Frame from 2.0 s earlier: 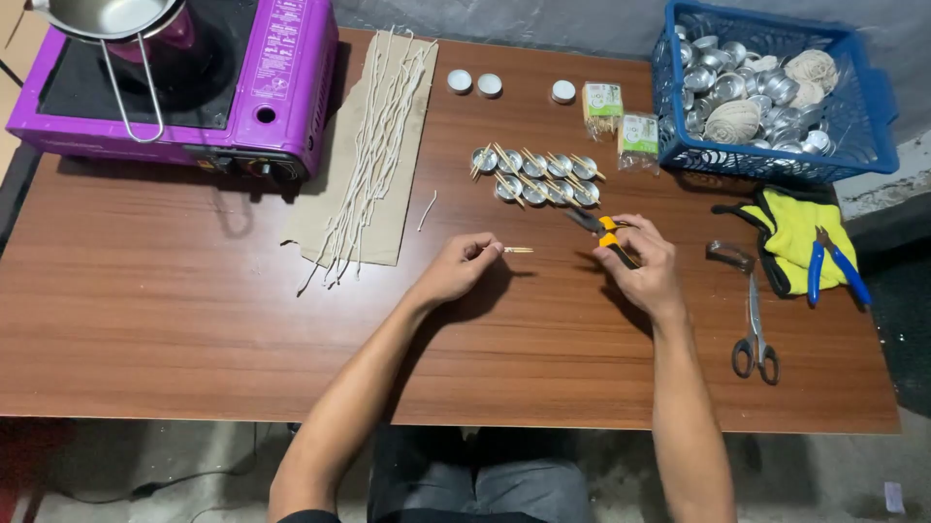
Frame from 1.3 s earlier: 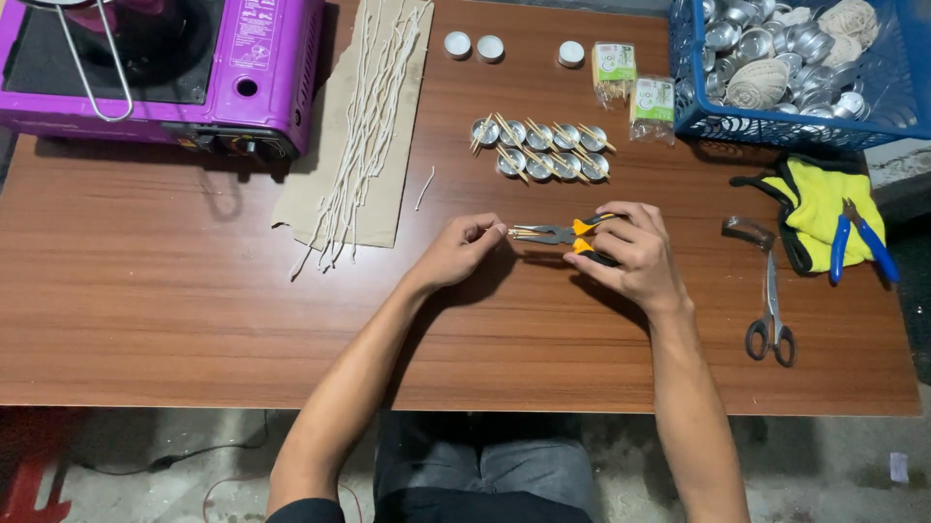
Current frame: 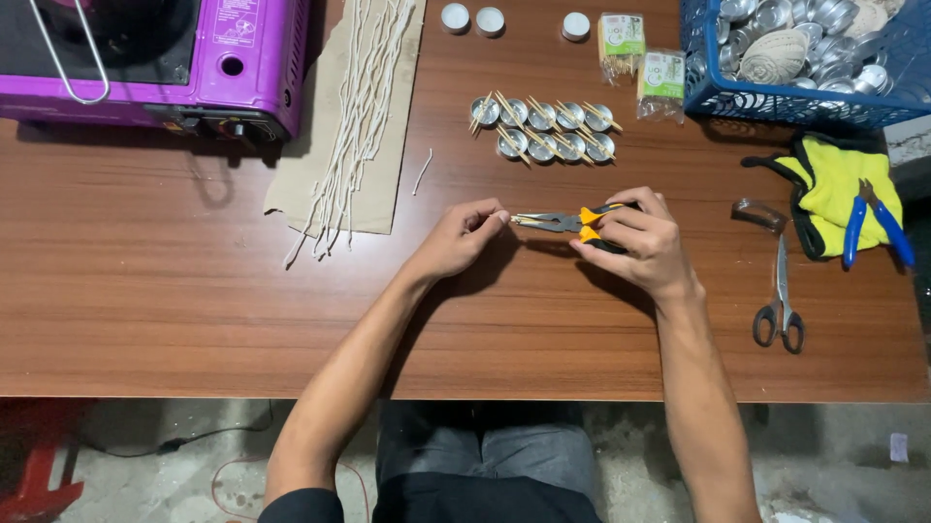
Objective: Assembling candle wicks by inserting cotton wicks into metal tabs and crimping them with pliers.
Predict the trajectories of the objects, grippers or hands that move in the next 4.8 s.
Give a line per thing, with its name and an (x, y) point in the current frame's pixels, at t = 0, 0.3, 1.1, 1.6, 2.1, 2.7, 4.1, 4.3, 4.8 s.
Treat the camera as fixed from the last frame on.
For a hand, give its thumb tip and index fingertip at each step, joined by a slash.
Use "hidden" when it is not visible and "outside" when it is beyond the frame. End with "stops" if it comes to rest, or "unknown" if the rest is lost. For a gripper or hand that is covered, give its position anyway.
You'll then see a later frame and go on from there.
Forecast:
yellow and black needle-nose pliers: (580, 224) (580, 224) (560, 228) (533, 235) (535, 234) (535, 240) stops
toothpick pair with wick and tab: (521, 219) (521, 218) (497, 184) (492, 183) (494, 186) (500, 190) stops
left hand: (504, 215)/(502, 234) (504, 214)/(502, 234) (480, 191)/(490, 210) (475, 191)/(489, 211) (480, 193)/(492, 215) (486, 196)/(493, 217) (490, 197)/(496, 220) (496, 198)/(506, 219) (490, 196)/(496, 225)
right hand: (575, 237)/(600, 245) (576, 239)/(599, 245) (562, 232)/(574, 262) (543, 244)/(546, 270) (547, 246)/(546, 272) (548, 247)/(532, 271) (549, 246)/(535, 272) (548, 246)/(537, 272) (552, 247)/(533, 265)

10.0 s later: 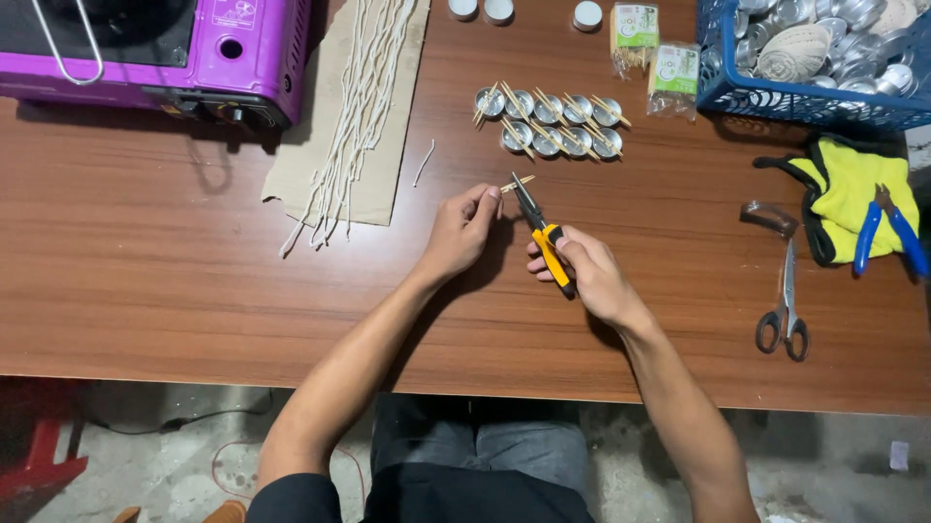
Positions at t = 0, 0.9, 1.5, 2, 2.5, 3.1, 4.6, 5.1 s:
yellow and black needle-nose pliers: (544, 234) (542, 236) (639, 182) (668, 179) (674, 181) stops
toothpick pair with wick and tab: (515, 185) (517, 187) (508, 176) (514, 182) (512, 180) (512, 180) (509, 180) (533, 207)
left hand: (495, 192)/(501, 219) (497, 193)/(499, 222) (486, 182)/(494, 212) (494, 185)/(498, 214) (493, 182)/(494, 214) (496, 186)/(492, 217) (494, 182)/(491, 214) (517, 204)/(507, 233)
right hand: (558, 238)/(536, 252) (552, 237)/(535, 262) (640, 200)/(642, 215) (653, 198)/(668, 208) (661, 188)/(689, 189) (750, 50)/(752, 70) (584, 188)/(587, 189) (568, 207)/(563, 193)

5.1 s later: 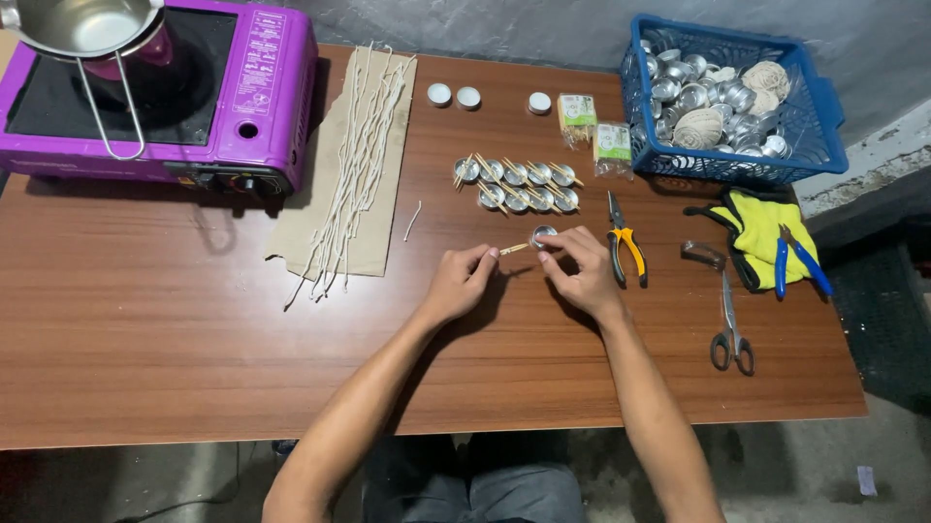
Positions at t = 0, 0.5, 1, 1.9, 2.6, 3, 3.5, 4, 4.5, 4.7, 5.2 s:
toothpick pair with wick and tab: (512, 250) (518, 249) (545, 234) (528, 235) (498, 227) (499, 229) (488, 228) (478, 221) stops
aluminum tealight cup: (544, 237) (545, 237) (545, 237) (528, 238) (498, 228) (498, 229) (486, 227) (475, 218) stops
left hand: (496, 251)/(489, 277) (488, 245)/(489, 273) (490, 246)/(488, 273) (488, 245)/(485, 272) (491, 251)/(476, 224) (511, 248)/(479, 218) (491, 245)/(469, 224) (482, 239)/(455, 205) (485, 242)/(458, 227) stops
right hand: (539, 252)/(534, 240) (538, 250)/(535, 247) (566, 241)/(562, 236) (535, 250)/(541, 233) (541, 232)/(545, 221) (573, 228)/(574, 223) (566, 231)/(568, 227) (562, 234)/(565, 231) (542, 241)/(541, 232) (512, 252)/(505, 239) (506, 254)/(504, 240)

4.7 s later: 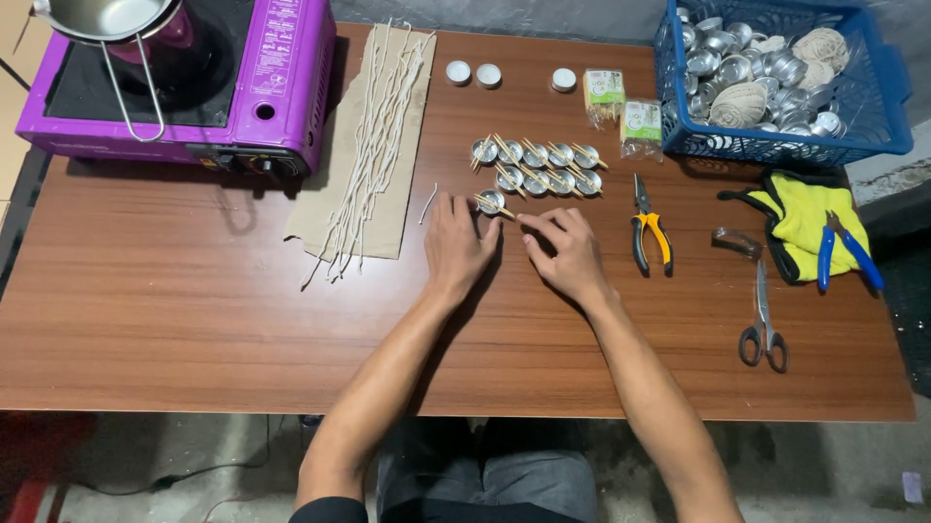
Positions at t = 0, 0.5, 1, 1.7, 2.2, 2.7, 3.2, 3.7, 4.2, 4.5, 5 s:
toothpick pair with wick and tab: (493, 205) (493, 204) (492, 203) (475, 194) (480, 189) (481, 184) stops
aluminum tealight cup: (490, 202) (492, 201) (492, 201) (473, 191) (478, 186) stops
left hand: (498, 227)/(472, 212) (497, 227)/(473, 213) (499, 219)/(470, 210) (481, 210)/(456, 198) (485, 205)/(462, 191) (485, 198)/(461, 187) (488, 195)/(463, 186) (488, 197)/(463, 187) (487, 196)/(463, 188) (462, 195)/(463, 171) (464, 201)/(467, 199)

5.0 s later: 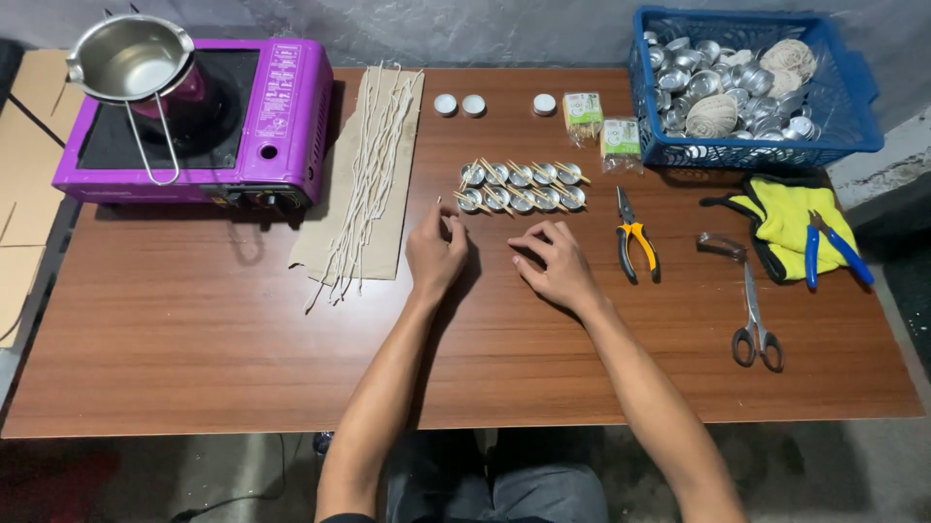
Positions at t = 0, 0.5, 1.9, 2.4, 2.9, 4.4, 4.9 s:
yellow and black needle-nose pliers: (630, 228) (630, 228) (634, 220) (645, 207) stops
dark translucent curved piece: (722, 245) (722, 245) (722, 245) (722, 245) (722, 245) (698, 188) (694, 196)
left hand: (454, 220)/(456, 218) (465, 238)/(462, 254) (413, 229)/(420, 231) (416, 230)/(413, 230) (416, 224)/(412, 229) (430, 230)/(425, 231) (429, 230)/(425, 230)
right hand: (517, 260)/(513, 247) (519, 266)/(514, 255) (618, 237)/(635, 218) (635, 222)/(650, 205) (689, 304)/(702, 293) (692, 201)/(714, 173) (726, 195)/(756, 160)

